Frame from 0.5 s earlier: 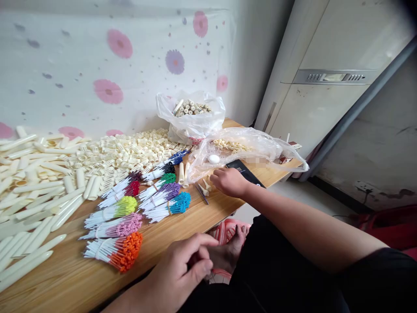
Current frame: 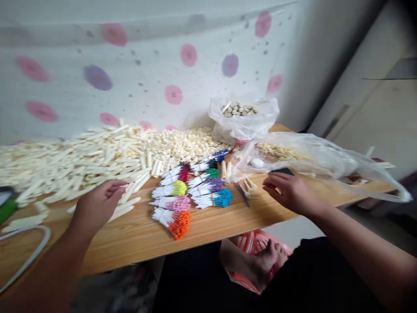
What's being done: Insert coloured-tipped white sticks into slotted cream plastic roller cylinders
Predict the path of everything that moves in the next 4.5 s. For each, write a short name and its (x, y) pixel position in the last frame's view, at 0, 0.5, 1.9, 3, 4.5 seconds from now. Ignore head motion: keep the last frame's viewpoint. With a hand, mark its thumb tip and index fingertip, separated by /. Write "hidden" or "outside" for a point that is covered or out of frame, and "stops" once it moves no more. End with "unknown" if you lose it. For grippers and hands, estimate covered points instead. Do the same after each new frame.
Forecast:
slotted cream plastic cylinder: (125, 207) (124, 208) (161, 165) (166, 166) (168, 182)
dark-tipped white stick: hidden hidden hidden (178, 165) (191, 164)
left hand: (123, 189)/(123, 186) (119, 213)/(122, 207) (169, 164)/(172, 163) (168, 170)/(167, 174) (179, 179)/(179, 180)
right hand: (265, 185)/(264, 189) (261, 190)/(260, 191) (226, 174)/(224, 175) (183, 163)/(184, 163) (203, 169)/(198, 166)

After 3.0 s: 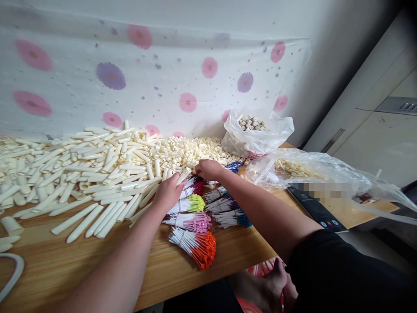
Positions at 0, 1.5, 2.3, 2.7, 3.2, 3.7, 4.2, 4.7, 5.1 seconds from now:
slotted cream plastic cylinder: (183, 176) (197, 196) (206, 200) (210, 197) (210, 194) (178, 176) (182, 180) (186, 185) (189, 191)
dark-tipped white stick: (192, 175) (241, 179) (221, 197) (217, 198) (213, 195) hidden hidden hidden hidden
red-tipped white stick: hidden hidden hidden hidden hidden hidden (191, 189) (200, 184) (205, 181)
left hand: (185, 181)/(183, 184) (208, 193)/(208, 194) (216, 207)/(212, 196) (212, 202)/(212, 190) (212, 197)/(209, 189) (189, 178)/(183, 177) (187, 185)/(187, 186) (190, 187)/(189, 188) (181, 196)/(188, 196)
right hand: (198, 173)/(199, 173) (254, 185)/(252, 182) (229, 202)/(221, 201) (228, 195)/(226, 200) (223, 194)/(221, 198) (216, 172)/(210, 174) (201, 184)/(198, 186) (214, 181)/(211, 183) (224, 176)/(219, 177)

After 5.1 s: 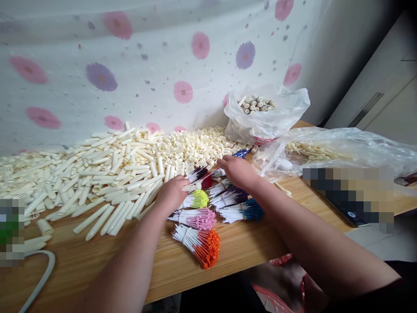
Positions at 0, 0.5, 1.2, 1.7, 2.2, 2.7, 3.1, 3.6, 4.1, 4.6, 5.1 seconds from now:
slotted cream plastic cylinder: (191, 187) (190, 189) (183, 192) (187, 197) (194, 195) (200, 189) (200, 187) (199, 184) (196, 182) (197, 182) (200, 184)
red-tipped white stick: (207, 176) (201, 181) (204, 187) (226, 183) (211, 193) (210, 189) (207, 188) (203, 185) stops
left hand: (184, 192)/(191, 191) (202, 190)/(200, 192) (204, 193)/(204, 196) (202, 187)/(203, 188) (205, 191)/(203, 193) (204, 196)/(206, 184) (205, 193)/(201, 186) (203, 189)/(198, 183) (199, 186)/(194, 181) (198, 185)/(195, 179) (202, 188)/(199, 185)
right hand: (226, 168)/(221, 170) (211, 182)/(206, 178) (212, 189)/(206, 191) (248, 185)/(239, 185) (221, 201)/(211, 203) (216, 189)/(213, 193) (214, 186)/(211, 190) (212, 184)/(205, 185) (210, 183)/(202, 182) (212, 183)/(203, 186) (213, 182)/(206, 186)

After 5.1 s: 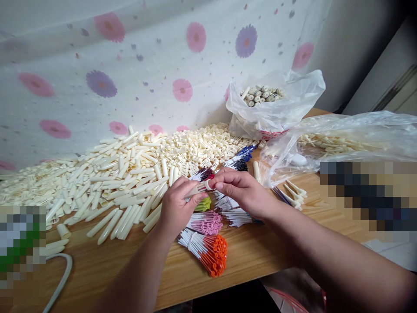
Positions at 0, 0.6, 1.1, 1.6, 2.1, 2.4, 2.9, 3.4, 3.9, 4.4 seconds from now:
slotted cream plastic cylinder: (203, 186) (183, 181) (184, 183) (183, 182) (183, 185) (185, 186) (189, 200) (192, 203) (195, 200) (200, 193)
lime-tipped white stick: hidden hidden hidden (203, 193) (196, 192) (199, 193) (211, 197) (204, 200) (204, 199) (206, 194)
left hand: (205, 191)/(202, 188) (194, 187)/(188, 193) (192, 191)/(188, 194) (195, 188)/(192, 192) (201, 189)/(200, 192) (204, 191)/(203, 193) (203, 196)/(206, 198) (203, 197)/(204, 204) (206, 201)/(205, 195) (204, 198)/(204, 192)
right hand: (215, 185)/(208, 190) (200, 195)/(201, 198) (198, 193)/(200, 196) (215, 182)/(214, 188) (210, 181)/(203, 181) (205, 183)/(205, 185) (233, 205)/(227, 211) (215, 208)/(209, 208) (213, 197)/(203, 200) (212, 188)/(211, 194)

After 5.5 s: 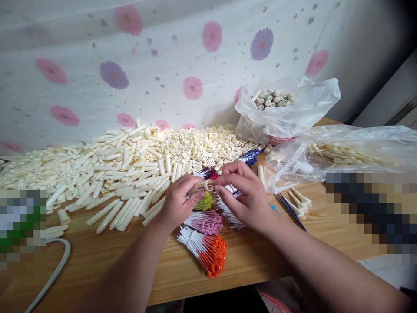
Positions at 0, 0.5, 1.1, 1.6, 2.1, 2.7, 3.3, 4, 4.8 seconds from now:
slotted cream plastic cylinder: (203, 186) (192, 186) (194, 187) (195, 188) (193, 200) (199, 199) (202, 200) stops
blue metal tweezers: (291, 212) (291, 212) (286, 203) (282, 196) (282, 230) (252, 204) (252, 206) stops
left hand: (204, 191)/(204, 185) (203, 191)/(195, 198) (206, 193)/(197, 199) (207, 194)/(197, 201) (210, 205)/(200, 212) (214, 207)/(208, 210) (217, 205)/(208, 208) (213, 204)/(206, 207) (212, 201)/(207, 203)
right hand: (219, 184)/(214, 186) (301, 199)/(299, 204) (285, 200)/(287, 199) (290, 199)/(291, 201) (271, 206)/(265, 206) (220, 205)/(219, 201) stops

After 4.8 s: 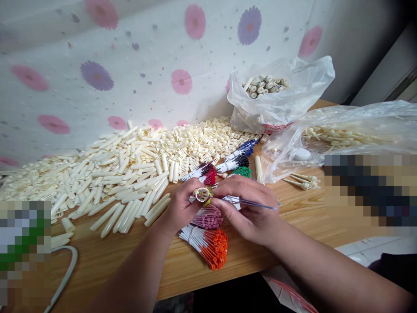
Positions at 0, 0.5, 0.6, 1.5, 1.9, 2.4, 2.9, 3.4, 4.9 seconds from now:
slotted cream plastic cylinder: (201, 195) (200, 196) (183, 187) (184, 185) (188, 184) (192, 184) (206, 198) (194, 194) (210, 198)
blue metal tweezers: (246, 203) (254, 203) (279, 189) (282, 201) stops
left hand: (210, 197)/(205, 200) (209, 200)/(205, 204) (201, 191)/(198, 198) (201, 188)/(197, 197) (202, 186)/(197, 196) (204, 187)/(201, 195) (212, 204)/(204, 212) (212, 201)/(214, 201) (210, 208)/(217, 188)
right hand: (215, 203)/(212, 200) (220, 202)/(217, 200) (237, 186)/(235, 182) (217, 214)/(220, 217) (203, 211)/(204, 212) (215, 204)/(213, 204) (223, 200)/(222, 204) (223, 199)/(222, 201) (222, 203)/(218, 206)

